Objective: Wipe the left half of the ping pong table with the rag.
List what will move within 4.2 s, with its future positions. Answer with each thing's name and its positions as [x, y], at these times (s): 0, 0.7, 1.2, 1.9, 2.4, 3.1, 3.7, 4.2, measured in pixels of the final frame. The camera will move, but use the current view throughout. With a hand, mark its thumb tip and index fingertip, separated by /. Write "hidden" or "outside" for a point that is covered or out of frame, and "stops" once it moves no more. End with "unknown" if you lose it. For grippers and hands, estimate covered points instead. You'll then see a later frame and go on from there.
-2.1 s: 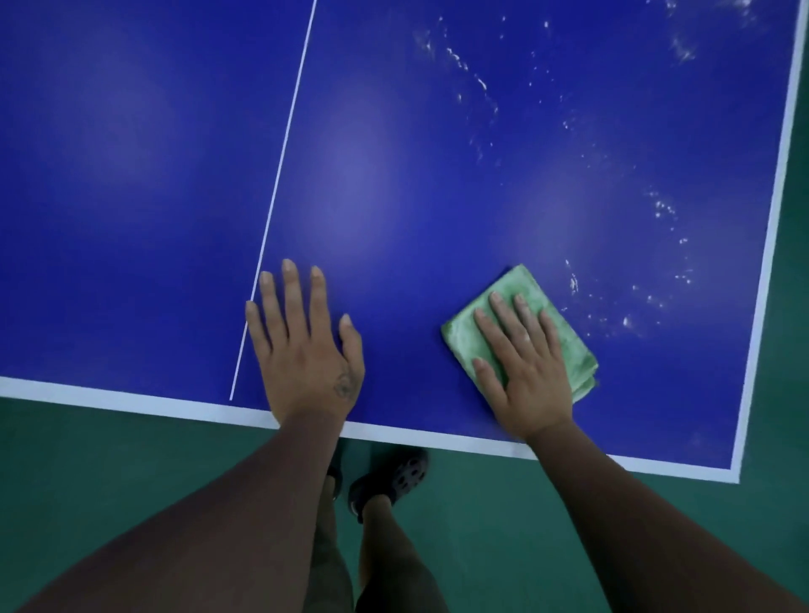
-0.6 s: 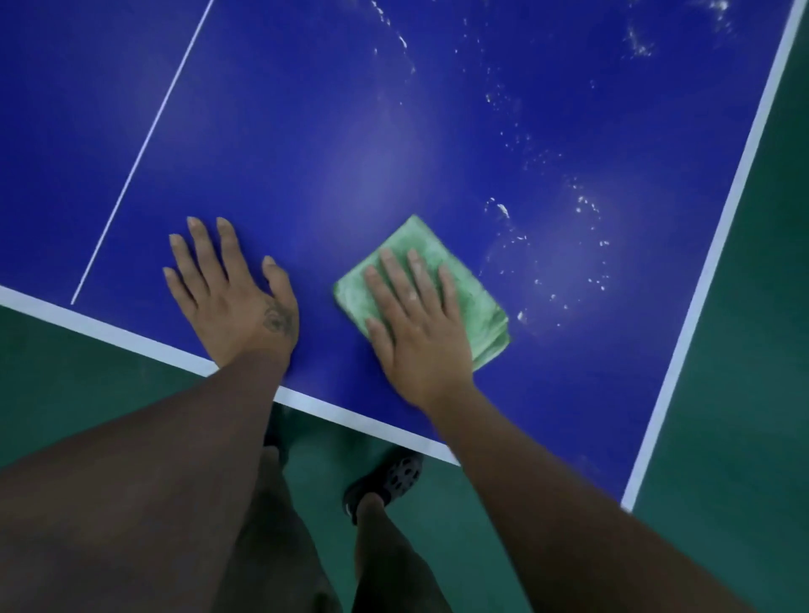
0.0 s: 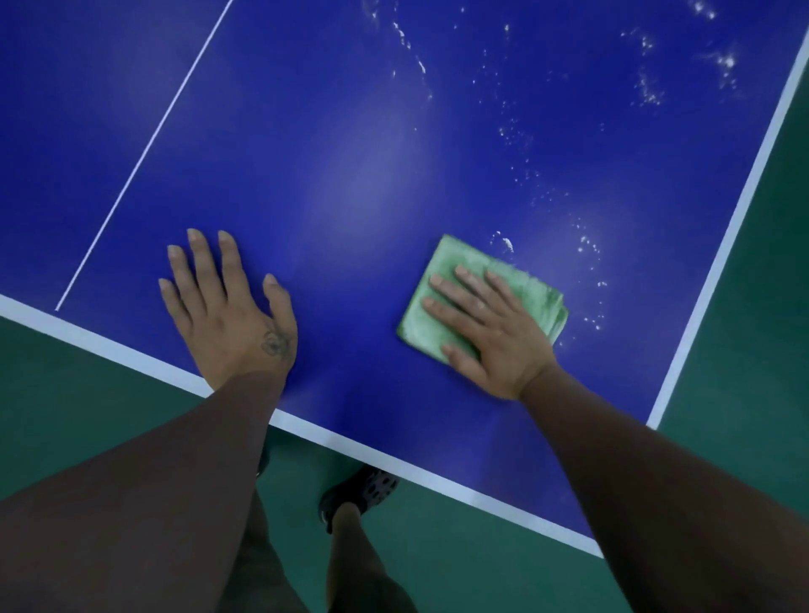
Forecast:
folded green rag: [480, 311] [487, 420] [522, 403] [563, 324] [568, 439] [571, 450] [514, 364] [616, 341]
left hand: [258, 276]/[205, 236] [262, 280]/[210, 240] [338, 275]/[279, 245] [335, 277]/[278, 246] [337, 276]/[278, 245] [338, 277]/[279, 244] [342, 275]/[283, 243] [334, 274]/[276, 244]
right hand: [444, 333]/[432, 286] [445, 443]/[438, 394] [521, 368]/[576, 392] [539, 299]/[608, 286] [537, 414]/[602, 394] [538, 431]/[600, 399] [481, 350]/[545, 316] [587, 324]/[645, 296]

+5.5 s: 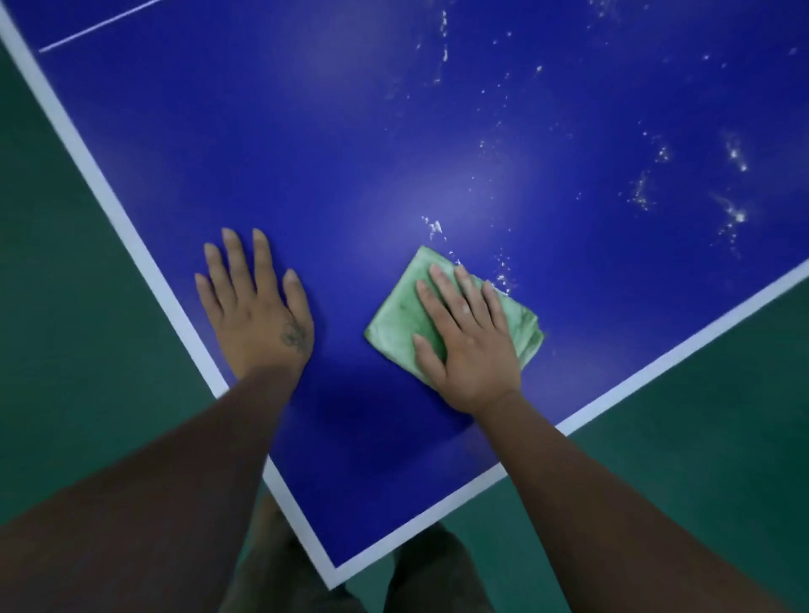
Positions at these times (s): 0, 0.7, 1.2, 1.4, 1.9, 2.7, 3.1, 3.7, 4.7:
folded green rag: [453, 325] [450, 367] [375, 213] [419, 172] [335, 180] [391, 116] outside outside [456, 71]
left hand: [283, 274]/[244, 235] [295, 302]/[260, 269] [288, 302]/[259, 265] [287, 304]/[256, 266] [293, 306]/[259, 267] [299, 162]/[250, 138] stops
right hand: [422, 329]/[430, 279] [421, 389]/[424, 323] [341, 221]/[366, 153] [384, 174]/[416, 113] [288, 183]/[277, 132] [350, 120]/[350, 59] outside outside [420, 76]/[421, 23]

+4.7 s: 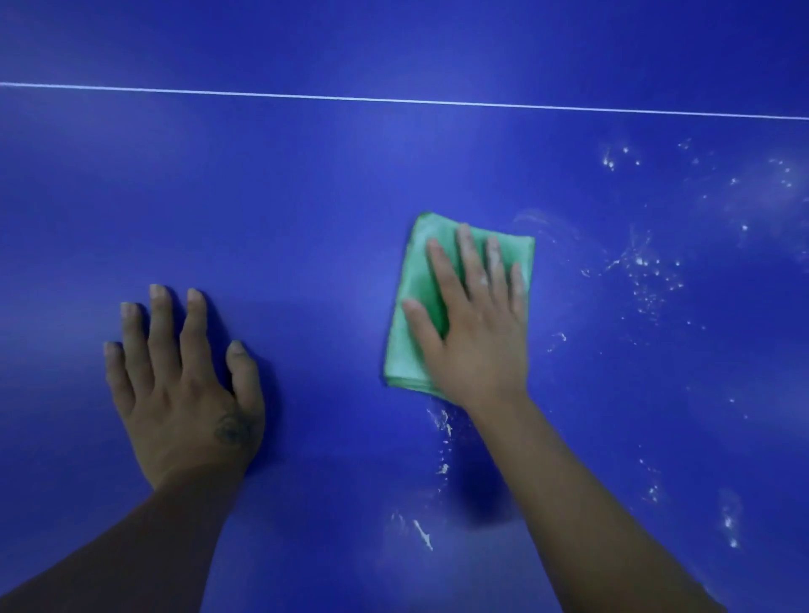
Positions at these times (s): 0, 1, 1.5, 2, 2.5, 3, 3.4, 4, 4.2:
folded green rag: [459, 310] [520, 336] [400, 525] [502, 401] [481, 429] [534, 497] outside outside outside
left hand: [225, 345]/[175, 294] [219, 349]/[168, 299] [221, 353]/[168, 299] [228, 449]/[185, 390] [247, 611]/[203, 561] outside/[192, 563] outside/[199, 558] outside/[204, 557] [243, 612]/[202, 558]
right hand: [416, 298]/[443, 241] [487, 309]/[528, 264] [349, 513]/[380, 446] [459, 383]/[498, 326] [438, 415]/[481, 357] [483, 497]/[503, 430] outside/[351, 607] outside/[405, 575] outside

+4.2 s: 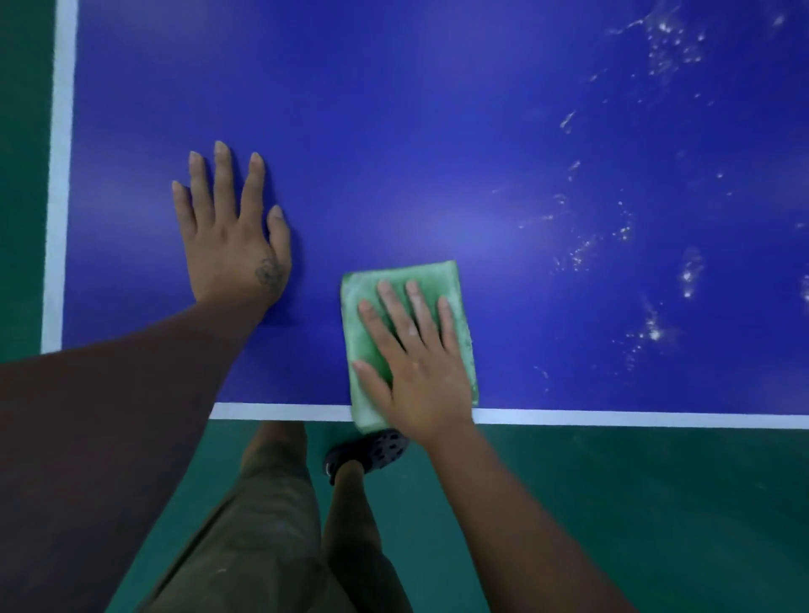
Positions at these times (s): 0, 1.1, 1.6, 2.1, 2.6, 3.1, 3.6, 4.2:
folded green rag: [408, 344] [529, 321] [551, 164] [514, 210] [584, 96] [570, 57] [639, 8] outside
left hand: [269, 206]/[243, 154] [390, 194]/[342, 148] [388, 193]/[341, 148] [388, 191]/[341, 147] [392, 195]/[344, 150] [455, 11]/outside stops
right hand: [364, 352]/[376, 296] [484, 336]/[488, 281] [506, 167]/[519, 111] [466, 214]/[482, 156] [544, 93]/[569, 36] [541, 61]/[569, 3] [617, 0]/outside outside

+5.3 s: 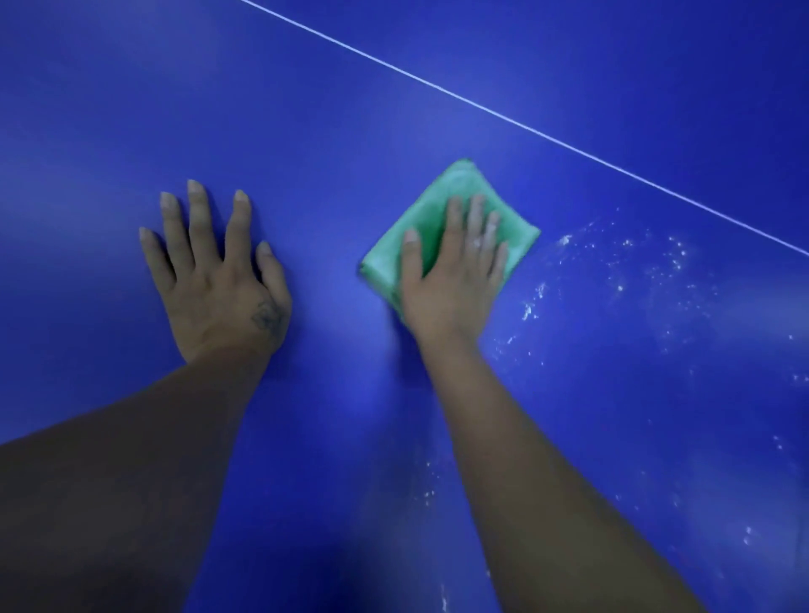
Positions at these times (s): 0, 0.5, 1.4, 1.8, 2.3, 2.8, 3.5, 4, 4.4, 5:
folded green rag: [447, 249] [496, 270] [402, 372] [438, 450] [403, 444] [464, 548] outside outside [519, 560] outside
left hand: [256, 242]/[224, 191] [255, 246]/[225, 191] [254, 250]/[224, 192] [256, 255]/[225, 196] [255, 537]/[254, 481] [245, 545]/[248, 492] [245, 551]/[249, 497] [344, 521]/[288, 481] [373, 492]/[317, 453] [369, 489]/[319, 456]
right hand: [417, 233]/[466, 201] [467, 245]/[508, 219] [361, 353]/[421, 314] [393, 438]/[440, 385] [355, 433]/[416, 383] [415, 537]/[462, 486] outside/[401, 580] outside [477, 562]/[497, 504] outside/[484, 580]

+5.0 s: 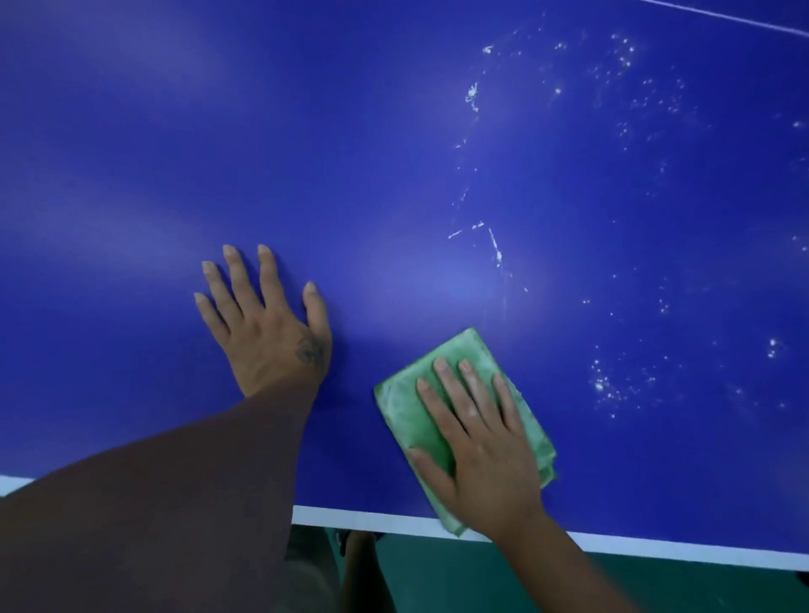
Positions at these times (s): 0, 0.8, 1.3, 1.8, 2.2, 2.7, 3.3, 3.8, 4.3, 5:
folded green rag: [465, 428] [438, 264] [429, 230] [395, 85] [507, 39] [454, 20] [441, 78] [505, 101] [499, 161] [510, 266]
left hand: [301, 283]/[249, 250] [299, 286]/[249, 249] [308, 231]/[269, 188] [318, 154]/[287, 110] stops
right hand: [416, 438]/[432, 376] [393, 266]/[416, 210] [385, 232]/[407, 177] [359, 70]/[383, 22] [481, 15]/outside outside [408, 57]/[445, 18] [477, 78]/[517, 44] [463, 152]/[488, 109] [474, 267]/[491, 218]

